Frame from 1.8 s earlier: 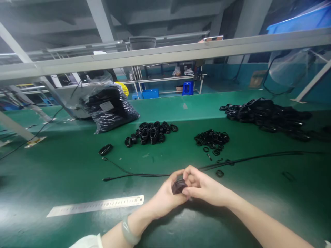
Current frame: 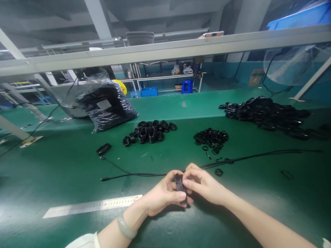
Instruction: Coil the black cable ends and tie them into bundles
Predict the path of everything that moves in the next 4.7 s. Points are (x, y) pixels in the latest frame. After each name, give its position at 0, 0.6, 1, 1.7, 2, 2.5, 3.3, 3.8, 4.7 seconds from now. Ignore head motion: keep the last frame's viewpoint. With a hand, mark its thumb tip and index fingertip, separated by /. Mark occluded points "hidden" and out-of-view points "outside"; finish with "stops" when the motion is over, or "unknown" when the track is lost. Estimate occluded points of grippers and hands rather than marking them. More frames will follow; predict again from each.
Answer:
coiled black cable: (180, 186) (179, 191) (181, 181) (183, 187) (184, 190) (182, 194) (184, 199) (183, 185) (182, 182)
left hand: (187, 196)/(184, 177) (177, 201)/(184, 169) (188, 192)/(185, 168) (184, 186)/(193, 182) (181, 190)/(190, 174) (179, 194)/(188, 179) (184, 206)/(195, 194) (186, 199)/(187, 176) (191, 197)/(184, 171)
right hand: (183, 183)/(184, 187) (189, 181)/(184, 185) (185, 170)/(185, 183) (186, 175)/(187, 177) (190, 187)/(186, 188) (184, 199)/(186, 201) (189, 186)/(188, 195) (188, 173)/(187, 179) (184, 176)/(187, 182)

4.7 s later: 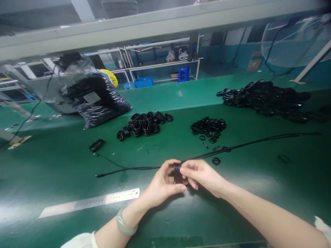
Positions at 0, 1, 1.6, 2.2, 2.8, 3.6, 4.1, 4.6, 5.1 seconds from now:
left hand: (187, 189)/(179, 163) (185, 193)/(183, 162) (187, 185)/(179, 156) (190, 192)/(181, 164) (190, 190)/(185, 168) (186, 185)/(181, 165) (186, 186)/(181, 164) (174, 182)/(177, 156) (180, 180)/(182, 159)
right hand: (179, 169)/(183, 174) (181, 170)/(179, 176) (183, 163)/(191, 170) (179, 168)/(189, 176) (184, 171)/(175, 170) (179, 177)/(185, 181) (181, 177)/(188, 181) (184, 163)/(185, 165) (182, 164)/(188, 168)

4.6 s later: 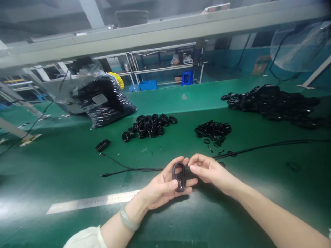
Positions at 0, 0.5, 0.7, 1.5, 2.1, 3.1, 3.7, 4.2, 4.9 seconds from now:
coiled black cable: (179, 177) (185, 175) (185, 174) (181, 175) (182, 174) (182, 176) (177, 174) (180, 177) (175, 167)
left hand: (180, 184)/(183, 159) (186, 183)/(187, 162) (186, 182)/(186, 162) (192, 186)/(184, 165) (191, 187)/(183, 165) (192, 188)/(187, 166) (174, 166)/(181, 160) (184, 181)/(182, 165) (184, 178)/(178, 161)
right hand: (190, 166)/(190, 168) (188, 166)/(193, 171) (188, 168)/(193, 171) (186, 172)/(188, 177) (183, 172)/(187, 179) (179, 198)/(172, 165) unknown

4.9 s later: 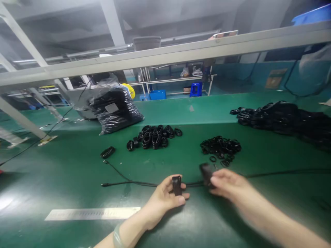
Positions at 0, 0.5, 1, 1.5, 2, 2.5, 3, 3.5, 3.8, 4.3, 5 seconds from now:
coiled black cable: (177, 186) (181, 194) (182, 195) (178, 207) hidden hidden hidden hidden hidden hidden hidden
coiled black cable: (208, 175) (190, 197) (190, 198) (190, 199) (186, 198) (188, 206) (186, 204) (184, 209) (183, 210) (192, 201) (187, 209)
left hand: (185, 201)/(181, 178) (180, 187)/(186, 183) (182, 191)/(187, 183) (184, 222)/(189, 191) (183, 198)/(186, 189) (196, 230)/(191, 189) (197, 225)/(191, 191) (186, 222)/(190, 189) (181, 220)/(189, 186) (192, 223)/(189, 179) (192, 219)/(190, 189)
right hand: (215, 172)/(215, 173) (190, 203)/(193, 188) (191, 206)/(191, 186) (197, 204)/(189, 185) (194, 200)/(192, 184) (193, 208)/(190, 209) (194, 221)/(196, 224) (199, 204)/(204, 217) (199, 205)/(201, 214) (197, 201)/(197, 203) (202, 212)/(202, 218)

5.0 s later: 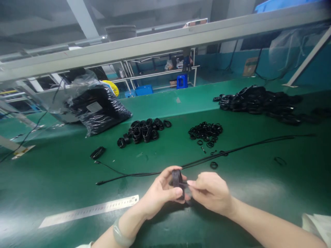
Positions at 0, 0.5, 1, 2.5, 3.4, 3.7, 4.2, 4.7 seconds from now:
coiled black cable: hidden hidden (174, 193) (179, 182) (178, 180) (184, 183) (187, 185) (181, 181)
coiled black cable: (178, 185) (175, 184) (160, 178) (164, 187) stops
left hand: (183, 192)/(180, 170) (172, 185)/(180, 164) (166, 185)/(165, 171) (181, 195)/(176, 165) (182, 194)/(176, 167) (186, 196)/(184, 174) (187, 196)/(185, 178) (183, 186)/(182, 169)
right hand: (191, 185)/(191, 189) (190, 180)/(190, 184) (182, 197)/(179, 189) (184, 182)/(183, 183) (185, 184)/(184, 183) (184, 190)/(182, 189) (184, 193)/(183, 193) (191, 172)/(188, 183)

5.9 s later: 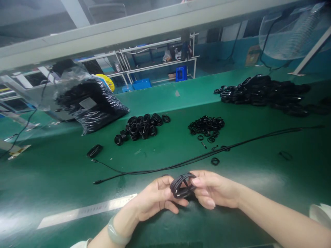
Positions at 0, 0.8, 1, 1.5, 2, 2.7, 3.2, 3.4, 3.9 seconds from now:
coiled black cable: (183, 186) (181, 188) (180, 186) (178, 190) (178, 190) (191, 194) (188, 190) (187, 189) (179, 185)
left hand: (173, 193)/(178, 189) (173, 177)/(174, 186) (173, 176)/(172, 184) (167, 175)/(179, 183) (171, 177)/(178, 172) (194, 215)/(189, 181) (195, 205)/(193, 182) (195, 202)/(194, 187) (188, 194)/(184, 171)
right hand: (192, 183)/(189, 186) (191, 179)/(195, 190) (189, 181)/(194, 189) (186, 191)/(186, 205) (185, 192)/(186, 207) (191, 181)/(181, 175) (193, 179)/(182, 177) (192, 179)/(181, 178) (185, 185)/(184, 190)

